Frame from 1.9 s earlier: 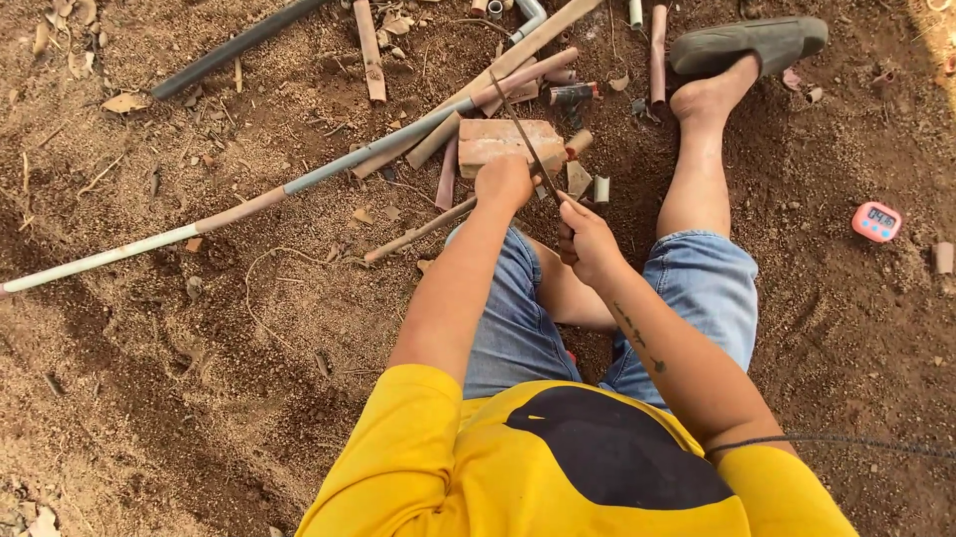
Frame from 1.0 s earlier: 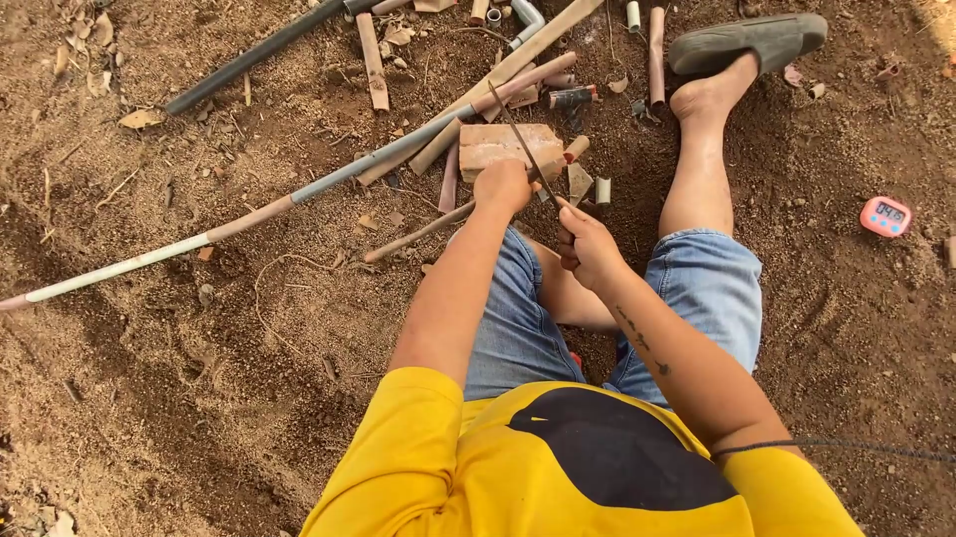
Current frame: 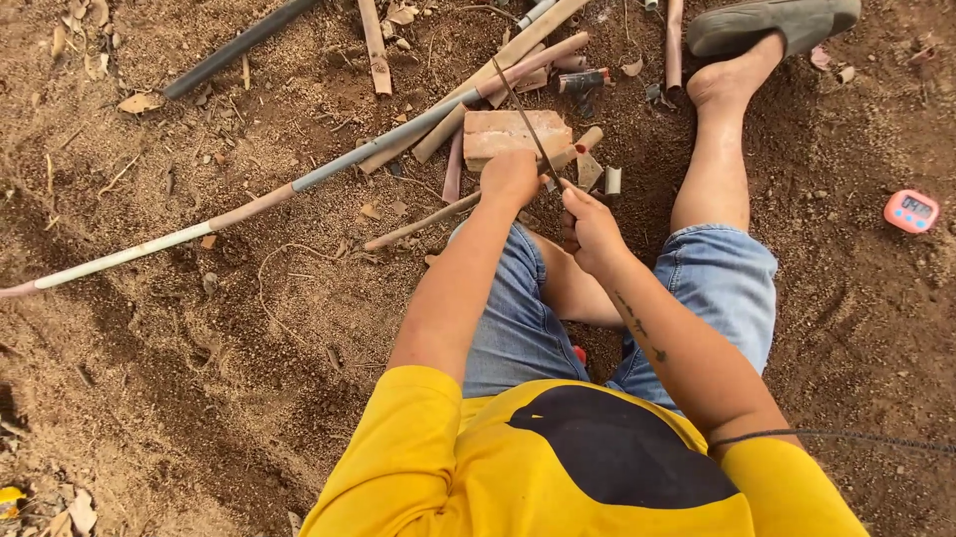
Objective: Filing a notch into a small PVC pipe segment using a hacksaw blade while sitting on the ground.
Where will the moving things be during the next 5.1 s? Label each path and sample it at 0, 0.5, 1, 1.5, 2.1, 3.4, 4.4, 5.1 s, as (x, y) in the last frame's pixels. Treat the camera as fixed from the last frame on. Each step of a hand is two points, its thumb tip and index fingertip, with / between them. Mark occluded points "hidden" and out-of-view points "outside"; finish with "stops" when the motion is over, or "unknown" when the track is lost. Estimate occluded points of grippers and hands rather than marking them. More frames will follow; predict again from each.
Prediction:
narrow hand saw with black handle: (544, 155) (567, 201) (561, 176) (561, 202) (546, 168) (568, 198) (559, 204) (543, 165)
right hand: (570, 188)/(565, 175) (592, 245)/(586, 227) (584, 211)/(579, 196) (587, 245)/(582, 228) (574, 212)/(565, 197) (593, 240)/(582, 223) (578, 245)/(570, 263) (569, 208)/(566, 224)

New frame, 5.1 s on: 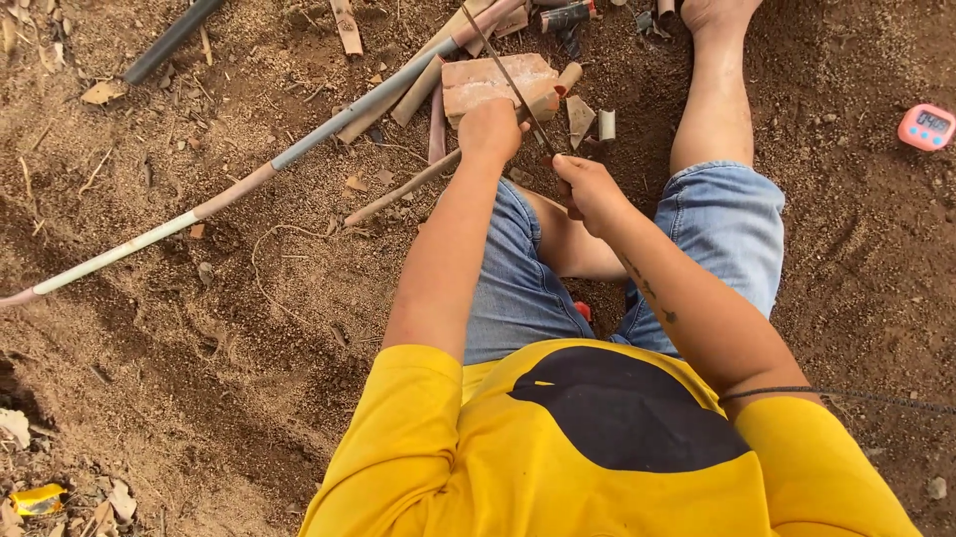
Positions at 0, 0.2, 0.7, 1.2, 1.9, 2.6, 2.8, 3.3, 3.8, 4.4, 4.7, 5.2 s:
narrow hand saw with black handle: (529, 115) (545, 152) (538, 122) (551, 159) (553, 156) (557, 158) (547, 138) (561, 163) (547, 143) (530, 129) (539, 142) (544, 129)
right hand: (562, 159)/(560, 178) (572, 191)/(573, 212) (569, 170)/(559, 186) (586, 214)/(574, 228) (584, 203)/(571, 205) (592, 212)/(578, 224) (574, 178)/(564, 193) (589, 209)/(589, 229) (570, 184)/(568, 206) (559, 166)/(547, 176) (578, 202)/(569, 215) (567, 165)/(564, 183)

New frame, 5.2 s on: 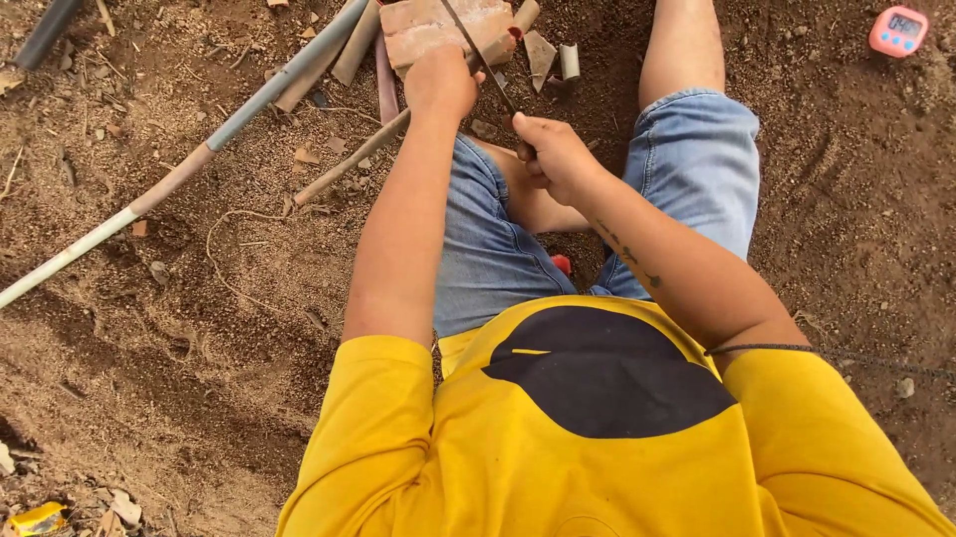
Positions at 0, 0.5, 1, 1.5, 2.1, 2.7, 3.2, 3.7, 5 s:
narrow hand saw with black handle: (493, 79) (503, 96) (501, 103) (491, 98) (485, 85) (481, 53) (553, 59) (558, 74) (407, 85)
right hand: (524, 117)/(523, 139) (548, 160)/(543, 173) (539, 149)/(531, 166) (560, 172)/(544, 123) (550, 173)/(535, 121) (537, 143)/(516, 85) (552, 156)/(539, 105) (558, 172)/(546, 124) (603, 153)/(628, 80)

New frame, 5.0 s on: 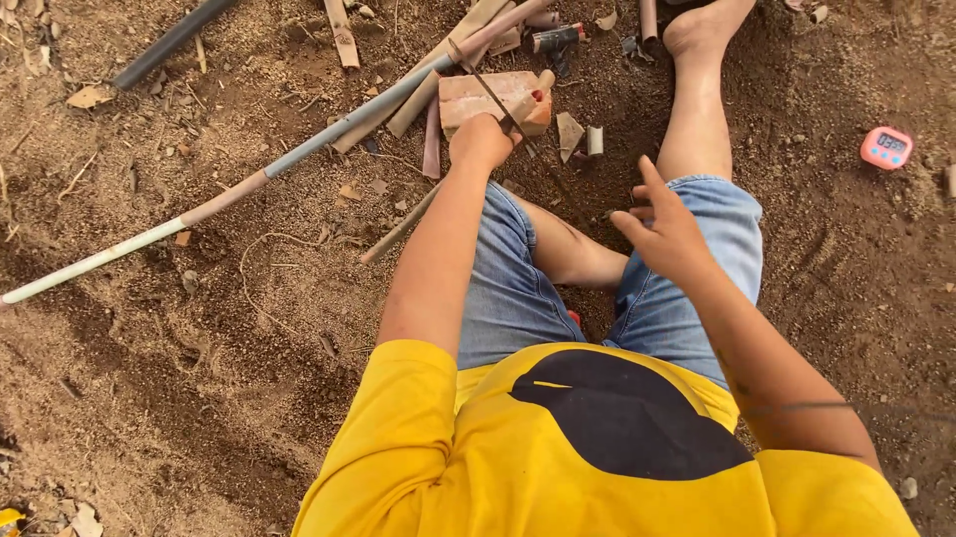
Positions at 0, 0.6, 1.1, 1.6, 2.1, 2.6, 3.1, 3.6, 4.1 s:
narrow hand saw with black handle: (529, 146) (529, 146) (529, 146) (529, 146) (529, 146) (529, 146) (529, 146) (529, 146) (470, 55)
short brownish PVC pipe with notch: (459, 167) (443, 167) (441, 180) (443, 239) (432, 178) (432, 180) (436, 165) stops
left hand: (514, 138)/(496, 140) (502, 131)/(485, 130) (492, 146)/(474, 145) (497, 193)/(483, 193) (493, 146)/(471, 143) (493, 148)/(476, 147) (493, 133)/(474, 131) (492, 135)/(477, 140) (493, 146)/(480, 145)
right hand: (618, 218)/(644, 159) outside outside outside outside outside outside (648, 136)/(646, 119) (516, 162)/(516, 147)

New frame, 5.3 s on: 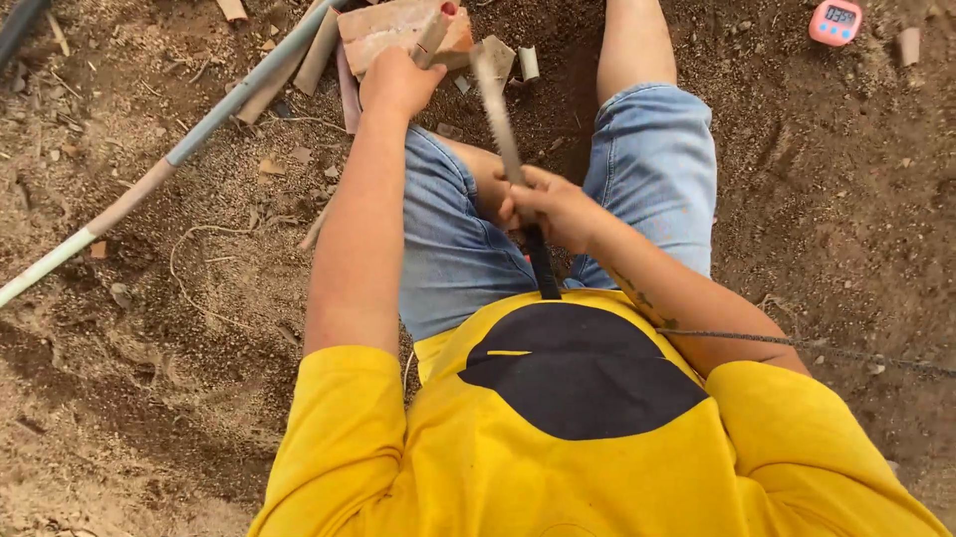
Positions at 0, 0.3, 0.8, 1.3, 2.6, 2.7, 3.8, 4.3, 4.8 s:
narrow hand saw with black handle: (512, 167) (484, 180) (450, 109) (420, 116) (436, 117) (447, 129) (459, 103) (446, 50) (478, 114)
short brownish PVC pipe with notch: (379, 128) (375, 126) (370, 116) (371, 118) (374, 122) (375, 123) (376, 119) (398, 114) (398, 115)
left hand: (436, 70)/(414, 72) (421, 73)/(412, 72) (428, 69)/(407, 78) (416, 68)/(405, 74) (433, 79)/(416, 85) (433, 78)/(414, 84) (434, 71)/(417, 77) (459, 74)/(440, 76) (449, 66)/(430, 74)
right hand: (518, 192)/(499, 173) (521, 264)/(500, 241) (539, 180)/(527, 135) (527, 192)/(504, 141) (522, 207)/(506, 151) (529, 218)/(514, 161) (523, 199)/(510, 139) (514, 135)/(488, 76) (544, 199)/(529, 142)

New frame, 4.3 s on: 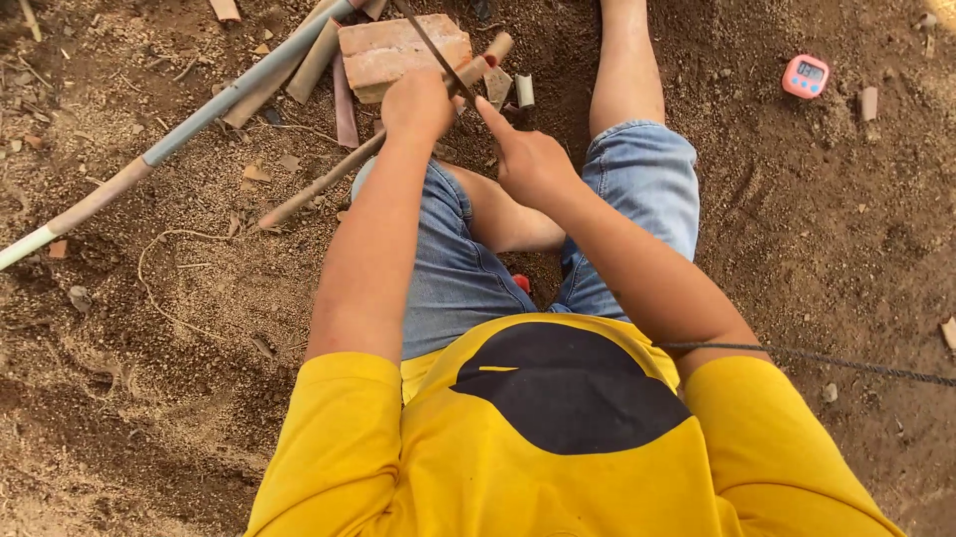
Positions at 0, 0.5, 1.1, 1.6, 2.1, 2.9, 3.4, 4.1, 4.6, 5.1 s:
narrow hand saw with black handle: (454, 78) (487, 138) (460, 104) (488, 132) (486, 132) (483, 125) (473, 99) (489, 132) (485, 131) (459, 96)
short brownish PVC pipe with notch: (388, 133) (388, 134) (381, 135) (383, 131) (381, 129) (381, 124) (386, 125) (366, 130) stops
left hand: (451, 100)/(433, 101) (442, 92)/(422, 98) (435, 95)/(426, 96) (442, 92)/(432, 93) (435, 88)/(420, 89) (437, 84)/(423, 85) (444, 91)/(434, 92) (420, 87)/(415, 82) (434, 91)/(414, 90) (434, 98)/(421, 95)
right hand: (505, 161)/(483, 104) (531, 224)/(519, 170) (504, 143)/(494, 126) (540, 180)/(528, 161) (531, 186)/(521, 165) (532, 184)/(518, 164) (512, 138)/(499, 125) (538, 185)/(522, 173) (531, 201)/(525, 176) (522, 160)/(496, 119)

